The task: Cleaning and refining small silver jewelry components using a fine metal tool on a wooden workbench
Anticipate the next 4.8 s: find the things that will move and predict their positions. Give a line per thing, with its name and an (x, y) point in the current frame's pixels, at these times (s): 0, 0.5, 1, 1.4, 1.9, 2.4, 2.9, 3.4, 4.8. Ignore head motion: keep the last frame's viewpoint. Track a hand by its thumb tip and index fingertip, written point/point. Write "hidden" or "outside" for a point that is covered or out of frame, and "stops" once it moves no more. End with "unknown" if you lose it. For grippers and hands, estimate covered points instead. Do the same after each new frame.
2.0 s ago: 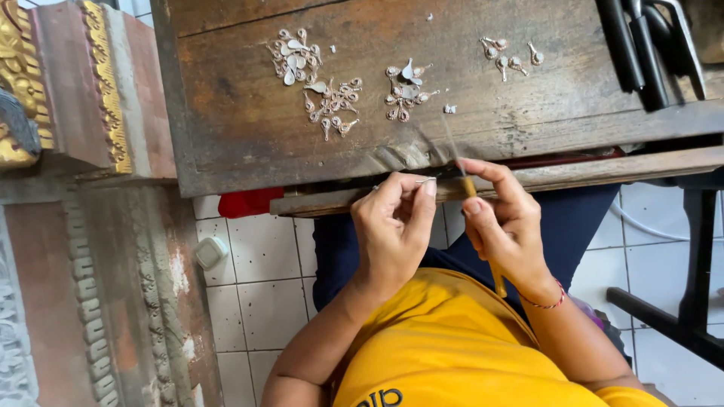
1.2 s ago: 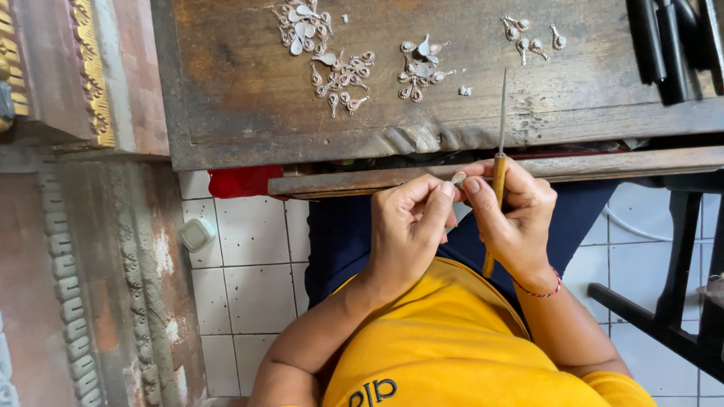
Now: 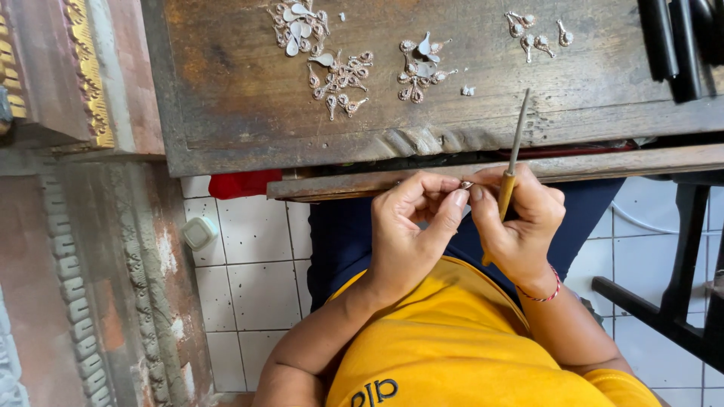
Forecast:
needle file with yellow handle: (508, 180) (485, 184) (462, 193) (459, 201) (457, 197) (470, 207) (499, 172) (499, 186) (566, 166)
small silver teardrop piece: (466, 184) (440, 172) (432, 159) (432, 158) (433, 157) (433, 155) (450, 167) (458, 187) hidden
left hand: (461, 190)/(460, 189) (442, 176)/(442, 179) (430, 163)/(431, 165) (428, 170)/(428, 164) (427, 170)/(429, 169) (429, 162)/(431, 165) (439, 167)/(451, 181) (443, 183)/(458, 198) (435, 171)/(440, 187)
right hand: (477, 181)/(473, 180) (469, 188)/(466, 161) (478, 229)/(464, 198) (478, 243)/(471, 207) (473, 241)/(468, 205) (481, 220)/(465, 195) (480, 182)/(479, 145) (465, 195)/(462, 178) (525, 163)/(528, 163)

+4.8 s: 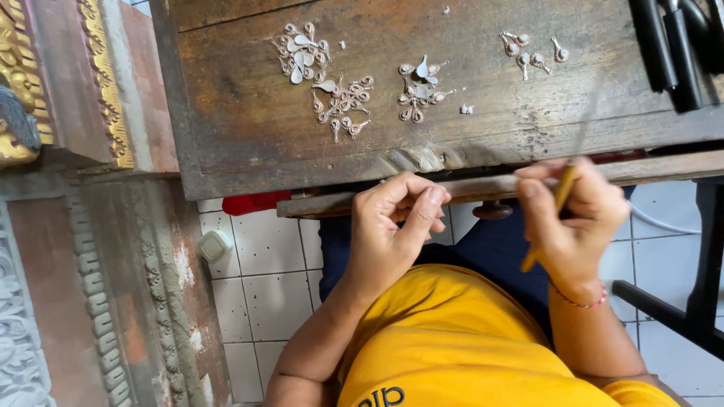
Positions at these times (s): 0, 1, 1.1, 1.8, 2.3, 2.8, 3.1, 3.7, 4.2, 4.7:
needle file with yellow handle: (568, 180) (629, 222) (633, 248) (632, 258) (630, 260) (635, 263) (635, 266) (640, 201) (635, 193) (624, 191)
wooden workbench drawer: (492, 188) (488, 218) (486, 234) (492, 246) (495, 248) (495, 249) (496, 244) (492, 203) (491, 197) (496, 193)
left hand: (436, 191)/(442, 206) (380, 232)/(364, 221) (382, 244)/(363, 238) (444, 217)/(456, 202) (432, 197)/(430, 217) (412, 225)/(411, 223) (309, 247)/(308, 241) (302, 205)/(300, 197) (420, 195)/(433, 166) (423, 197)/(436, 166)
right hand: (526, 178)/(530, 177) (603, 209)/(581, 198) (605, 229)/(580, 220) (604, 236)/(582, 228) (608, 235)/(583, 230) (613, 241)/(585, 229) (615, 250)/(611, 205) (619, 188)/(621, 148) (612, 185)/(624, 133) (605, 178)/(623, 130)

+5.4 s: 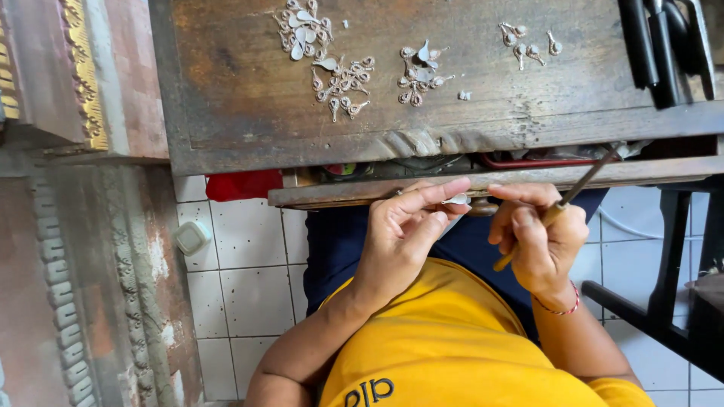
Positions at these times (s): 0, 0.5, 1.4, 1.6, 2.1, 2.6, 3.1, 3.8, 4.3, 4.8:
needle file with yellow handle: (554, 211) (538, 214) (529, 202) (530, 204) (537, 210) (539, 203) (529, 226) (484, 239) (486, 233) (480, 230)
small silver teardrop piece: (458, 200) (463, 199) (472, 208) (473, 205) (474, 210) (475, 202) (470, 211) (448, 203) (444, 203) (439, 201)
left hand: (449, 213)/(467, 186) (456, 212)/(474, 184) (474, 213)/(481, 197) (474, 211)/(480, 203) (468, 212)/(479, 207) (468, 206)/(479, 199) (472, 217)/(472, 199) (446, 205)/(453, 197) (438, 211)/(442, 209) (436, 206)/(436, 209)
right hand: (523, 207)/(497, 190) (487, 199)/(486, 191) (485, 211)/(482, 215) (482, 212)/(481, 212) (495, 208)/(494, 186) (481, 202)/(489, 195) (471, 215)/(478, 209) (463, 216)/(458, 211) (457, 221)/(454, 214) (452, 218)/(452, 213)

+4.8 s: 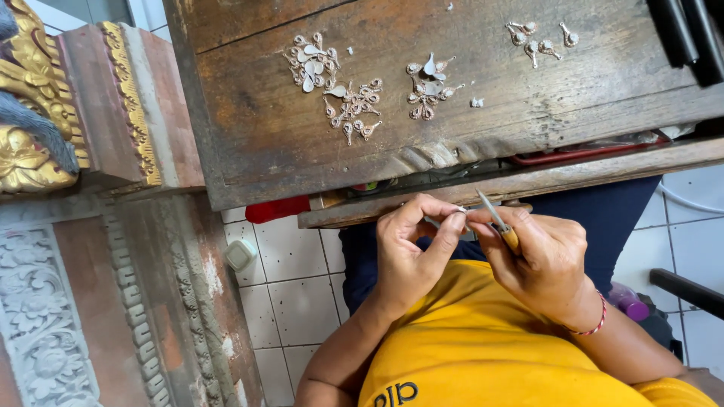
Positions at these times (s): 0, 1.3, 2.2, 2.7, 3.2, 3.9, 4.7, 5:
needle file with yellow handle: (509, 235) (474, 210) (501, 211) (501, 211) (502, 171) (504, 192) (482, 212) (485, 220)
small silver teardrop piece: (462, 210) (443, 170) (446, 170) (445, 169) (450, 178) (451, 178) (449, 169) (452, 166)
left hand: (458, 217)/(459, 219) (440, 177)/(446, 188) (440, 182)/(442, 192) (441, 178)/(442, 195) (450, 183)/(444, 204) (453, 188)/(456, 194) (448, 176)/(452, 188) (449, 176)/(449, 192)
right hand: (478, 225)/(478, 220) (482, 229)/(471, 203) (504, 226)/(489, 201) (505, 226)/(487, 198) (480, 191)/(472, 163) (496, 208)/(502, 157) (483, 221)/(471, 194) (488, 232)/(478, 205)

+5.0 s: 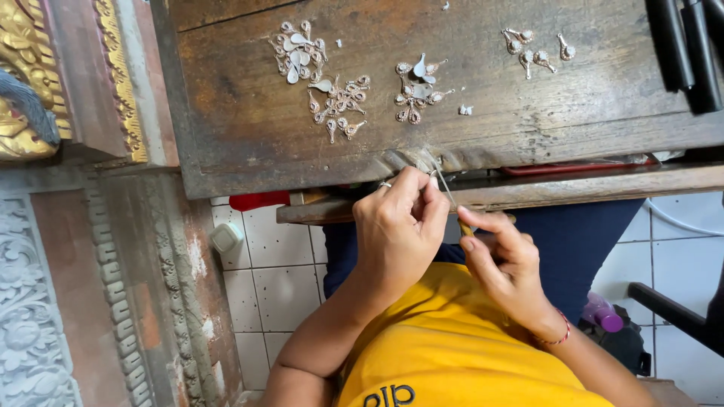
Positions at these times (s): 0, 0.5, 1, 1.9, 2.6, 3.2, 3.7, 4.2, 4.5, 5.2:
needle file with yellow handle: (465, 228) (473, 220) (475, 184) (466, 222) (450, 219) (471, 231) (499, 194) (498, 205) (497, 201) (503, 217)
small silver teardrop piece: (433, 173) (432, 173) (439, 188) (427, 175) (429, 173) (432, 174) (440, 183) (450, 211) (451, 209) (462, 195)
left hand: (429, 182)/(428, 199) (428, 184)/(423, 200) (428, 203)/(420, 210) (426, 181)/(431, 196) (424, 183)/(429, 203) (426, 182)/(425, 201) (438, 187)/(423, 211) (434, 203)/(445, 229) (440, 195)/(446, 224) (457, 204)/(465, 191)
right hand: (467, 241)/(459, 212) (469, 234)/(455, 204) (454, 200)/(451, 179) (472, 231)/(463, 205) (450, 231)/(444, 206) (474, 241)/(464, 216) (475, 208)/(479, 175) (459, 207)/(451, 204) (458, 207)/(455, 201) (474, 202)/(472, 200)

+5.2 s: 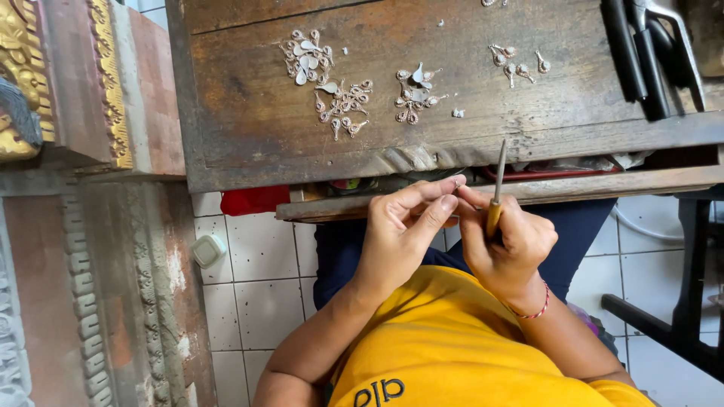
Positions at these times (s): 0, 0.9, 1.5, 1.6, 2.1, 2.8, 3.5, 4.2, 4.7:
needle file with yellow handle: (494, 211) (524, 197) (526, 191) (528, 193) (535, 214) (525, 209) (506, 205) (505, 217) (501, 215)
small silver teardrop piece: (457, 190) (461, 196) (463, 201) (465, 202) (472, 207) (474, 210) (474, 211) (454, 213) (454, 208)
left hand: (454, 196)/(460, 186) (456, 203)/(464, 194) (450, 205)/(460, 199) (455, 212)/(461, 200) (465, 214)/(468, 199) (474, 218)/(474, 203) (477, 221)/(471, 203) (455, 218)/(454, 203) (455, 209)/(451, 199)
right hand: (467, 198)/(466, 196) (487, 194)/(482, 178) (481, 194)/(481, 192) (481, 198)/(483, 194) (484, 210)/(490, 204) (484, 216)/(481, 215) (482, 211)/(471, 213) (461, 211)/(466, 209) (464, 206)/(466, 207)

